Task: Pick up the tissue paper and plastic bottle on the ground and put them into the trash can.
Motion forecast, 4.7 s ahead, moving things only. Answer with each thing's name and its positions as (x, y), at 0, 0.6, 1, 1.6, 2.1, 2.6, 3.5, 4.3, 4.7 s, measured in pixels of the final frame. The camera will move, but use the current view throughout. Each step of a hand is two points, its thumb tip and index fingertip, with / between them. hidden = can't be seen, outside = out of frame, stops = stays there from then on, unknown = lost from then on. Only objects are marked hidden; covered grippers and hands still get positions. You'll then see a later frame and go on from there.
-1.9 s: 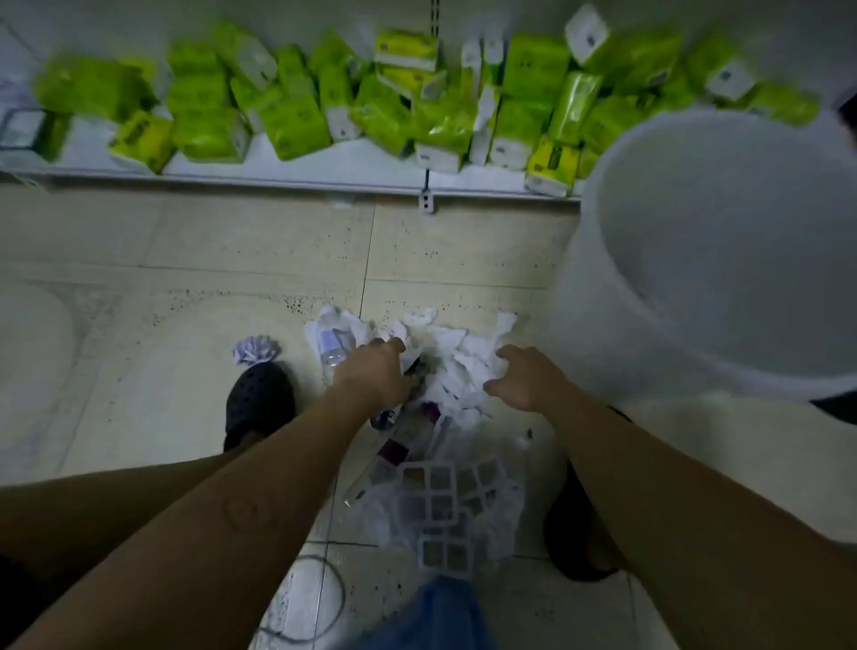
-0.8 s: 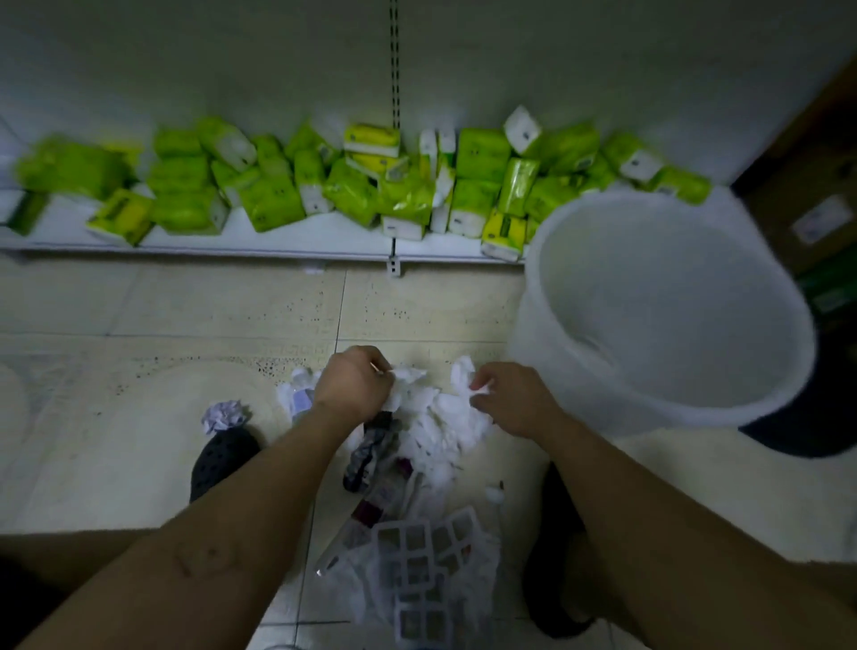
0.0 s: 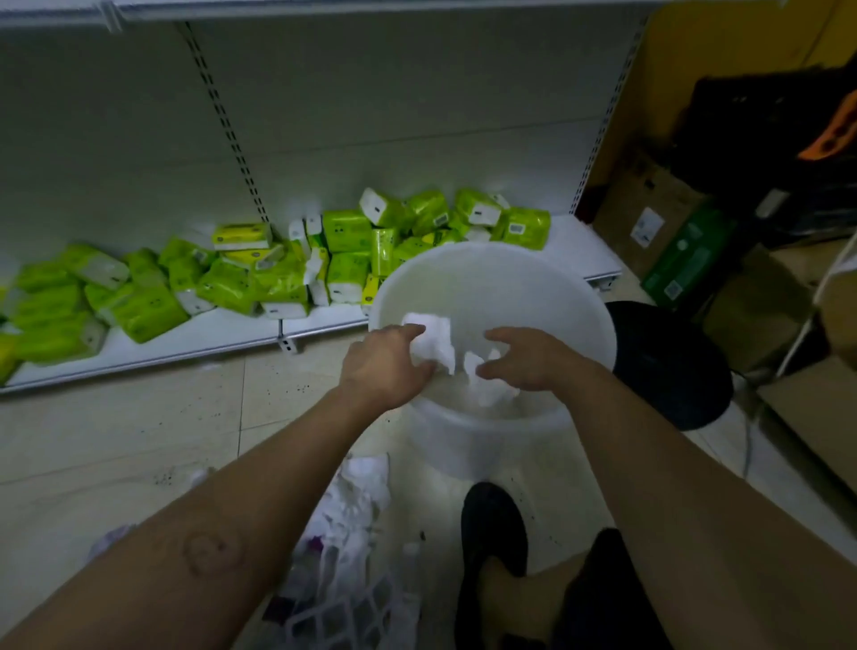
crumpled black and silver wrapper: (283, 541) (283, 541) (290, 516) (266, 492) (326, 344) (454, 386) stops
crumpled white tissue: (334, 510) (334, 510) (324, 520) (318, 501) (414, 330) (485, 400) hidden hidden hidden
clear bottle with purple cap: (292, 590) (292, 590) (292, 590) (292, 590) (292, 590) (292, 590) (292, 590) (297, 586) (312, 574)
left hand: (434, 361)/(420, 322) (250, 502)/(236, 474) (290, 530)/(272, 522) (258, 510)/(246, 513) (322, 374)/(302, 359) (442, 374)/(413, 333) (273, 595)/(254, 575) (296, 588)/(281, 600) (317, 593)/(295, 575)
right hand: (476, 372)/(485, 332) (306, 480)/(318, 452) (317, 540)/(326, 516) (331, 503)/(333, 488) (415, 333)/(438, 352) (468, 370)/(490, 322) (308, 591)/(321, 581) (330, 595)/(341, 575) (334, 578)/(344, 565)

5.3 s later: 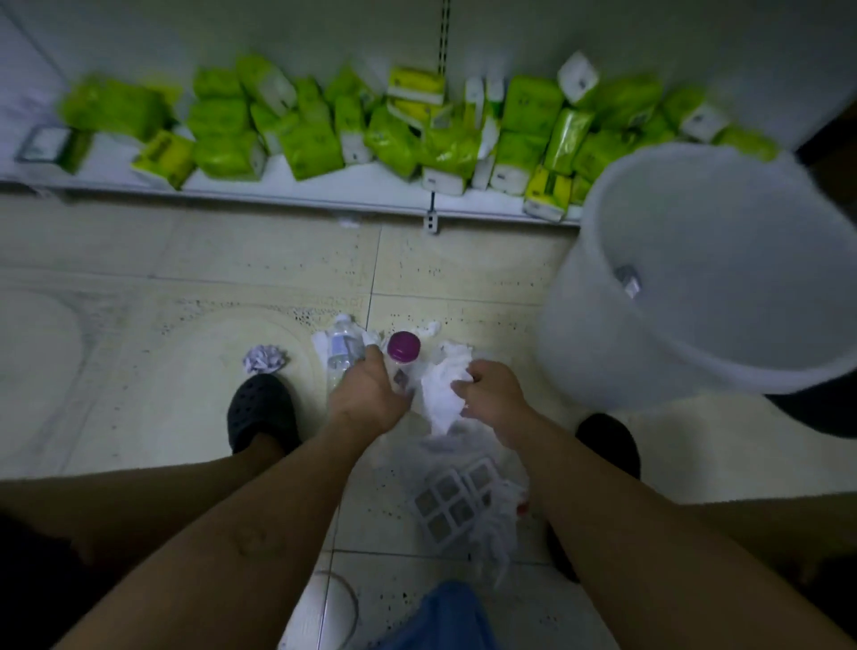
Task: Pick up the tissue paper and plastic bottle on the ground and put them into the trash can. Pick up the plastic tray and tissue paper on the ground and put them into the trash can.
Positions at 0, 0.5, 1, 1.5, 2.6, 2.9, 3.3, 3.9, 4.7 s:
clear bottle with purple cap: (399, 373) (447, 284) (683, 207) hidden hidden hidden hidden hidden hidden
large white tissue: (445, 385) (535, 324) (771, 248) (731, 322) hidden hidden hidden hidden hidden
white plastic grid tray: (456, 466) (456, 466) (456, 466) (456, 466) (456, 466) (455, 414) (461, 415) (444, 421) (426, 372)
crumpled white tissue: hidden hidden hidden hidden hidden hidden hidden (452, 450) (489, 408)
left hand: (417, 386)/(384, 362) (460, 301)/(422, 263) (712, 229)/(659, 153) (707, 263)/(689, 192) (454, 444)/(437, 425) (451, 439)/(430, 427) (480, 435)/(448, 423) (436, 420)/(438, 433) (410, 359)/(405, 372)
right hand: (454, 382)/(458, 377) (573, 292)/(533, 292) (799, 250)/(781, 209) (781, 279)/(783, 244) (475, 429)/(486, 414) (475, 442)/(476, 437) (472, 445)/(474, 450) (446, 449)/(453, 450) (493, 398)/(507, 405)

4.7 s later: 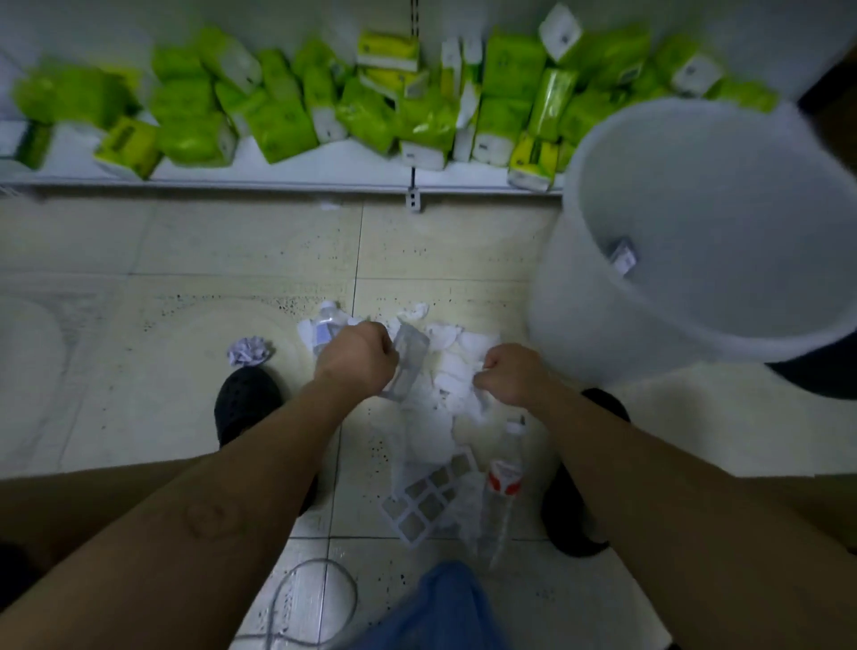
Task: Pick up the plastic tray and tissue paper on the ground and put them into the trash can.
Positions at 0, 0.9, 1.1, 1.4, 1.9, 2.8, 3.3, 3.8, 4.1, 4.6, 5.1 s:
white plastic grid tray: (404, 359) (698, 178) (710, 271) hidden hidden hidden hidden hidden hidden hidden hidden
crumpled white tissue: (474, 391) (795, 219) (793, 259) hidden hidden hidden hidden hidden hidden hidden hidden
crumpled white tissue: hidden hidden hidden hidden hidden (406, 425) (409, 425) (420, 402) (414, 370) (659, 219) (651, 288)
crumpled white tissue: (453, 375) (453, 375) (453, 375) (453, 375) (453, 375) (453, 375) (455, 396) (477, 390) (488, 355) (713, 242) hidden
left hand: (389, 346)/(385, 359) (660, 170)/(655, 180) (686, 208)/(661, 165) (612, 245)/(594, 263) (446, 359)/(424, 322) (436, 460)/(432, 437) (421, 452)/(419, 442) (421, 393)/(409, 391) (425, 332)/(420, 333) (650, 191)/(640, 187) (623, 296)/(615, 246)
right hand: (478, 381)/(492, 388) (838, 184)/(824, 207) (778, 206)/(774, 216) (700, 251)/(707, 231) (481, 354)/(489, 324) (448, 421)/(450, 395) (451, 432)/(458, 412) (475, 398)/(480, 374) (503, 343)/(515, 341) (772, 245)/(805, 243) (685, 316)/(725, 220)

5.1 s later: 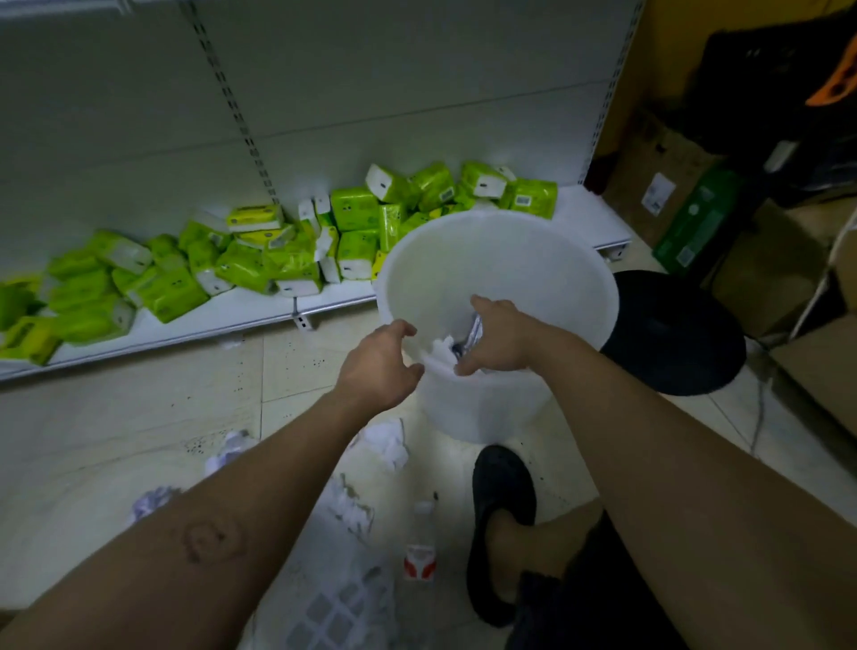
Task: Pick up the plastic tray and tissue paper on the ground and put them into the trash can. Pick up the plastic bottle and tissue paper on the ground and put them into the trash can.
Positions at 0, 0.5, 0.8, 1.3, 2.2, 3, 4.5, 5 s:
flat white tissue: (321, 552) (321, 552) (321, 552) (321, 552) (287, 490) (441, 272) hidden hidden
small white tissue: (356, 517) (356, 517) (356, 517) (356, 517) (341, 439) (482, 290) hidden hidden
white plastic grid tray: (364, 594) (364, 594) (364, 594) (364, 594) (364, 594) hidden hidden (358, 542)
clear bottle with red label: (419, 566) (419, 566) (419, 566) (419, 566) (419, 566) (419, 566) (423, 572) (408, 524)
left hand: (419, 366)/(409, 329) (316, 481)/(308, 443) (293, 534)/(284, 505) (333, 559)/(331, 528) (275, 479)/(264, 489) (428, 289)/(407, 291) (356, 589)/(352, 558) (350, 548)/(344, 537)
right hand: (454, 371)/(473, 293) (354, 470)/(366, 410) (337, 538)/(354, 508) (354, 554)/(352, 518) (328, 438)/(332, 426) (478, 305)/(483, 275) (396, 568)/(435, 555) (383, 530)/(411, 510)

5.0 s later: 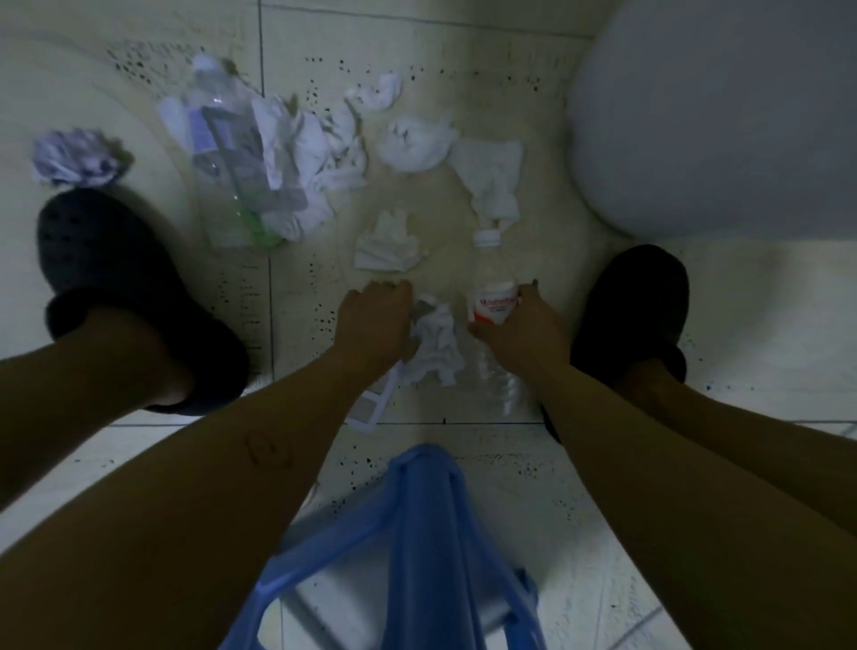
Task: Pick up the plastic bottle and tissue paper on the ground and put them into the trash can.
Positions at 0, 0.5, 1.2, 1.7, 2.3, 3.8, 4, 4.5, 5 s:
white plastic grid tray: (418, 314) (472, 122) hidden hidden hidden hidden hidden hidden hidden
clear bottle with red label: (494, 315) (645, 111) hidden outside hidden hidden hidden hidden hidden
white plastic grid tray: (374, 394) (374, 394) (374, 394) (374, 394) (374, 394) (373, 304) (417, 232) hidden hidden
crumpled white tissue: (435, 344) (435, 344) (435, 344) (435, 344) (435, 344) (464, 291) (531, 191) hidden hidden
left hand: (407, 319)/(399, 303) (433, 93)/(431, 88) unknown
right hand: (465, 319)/(502, 299) (571, 170)/(652, 83) unknown

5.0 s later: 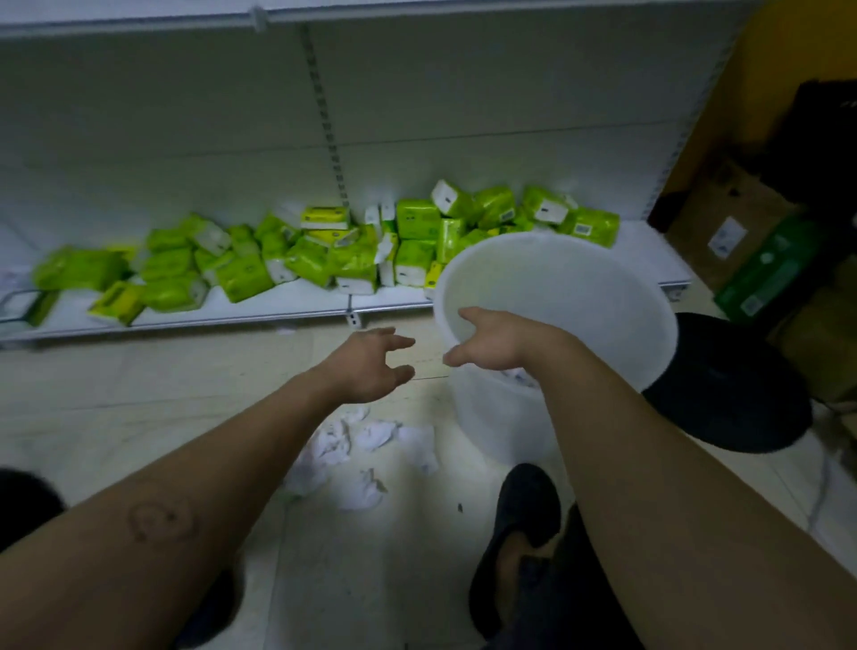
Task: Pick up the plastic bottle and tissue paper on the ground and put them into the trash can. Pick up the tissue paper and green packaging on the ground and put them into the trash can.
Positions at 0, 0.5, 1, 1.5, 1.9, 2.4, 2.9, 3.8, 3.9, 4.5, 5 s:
clear bottle with pale blue label: (266, 451) (266, 451) (266, 451) (265, 438) (261, 447) (225, 368) (365, 260) hidden hidden hidden hidden
white plastic grid tray: hidden hidden hidden hidden (303, 438) (277, 397) (449, 284) hidden hidden hidden hidden
flat white tissue: (419, 446) (419, 446) (419, 446) (419, 446) (419, 446) (419, 446) (419, 446) (419, 446) (419, 446) (419, 446) (402, 466)
left hand: (414, 369)/(413, 336) (233, 434)/(228, 407) (250, 478)/(249, 466) (280, 482)/(258, 471) (282, 477)/(250, 477) (242, 417)/(203, 394) (373, 323)/(332, 281) (333, 393)/(314, 366) (309, 410)/(294, 390) (306, 479)/(305, 468) (277, 480)/(283, 465)
right hand: (441, 354)/(460, 302) (272, 431)/(281, 377) (308, 468)/(317, 448) (261, 470)/(255, 468) (309, 455)/(308, 463) (301, 397)/(300, 399) (472, 291)/(471, 289) (388, 374)/(396, 353) (370, 407)/(377, 387) (388, 467)/(390, 458) (396, 475)/(406, 482)

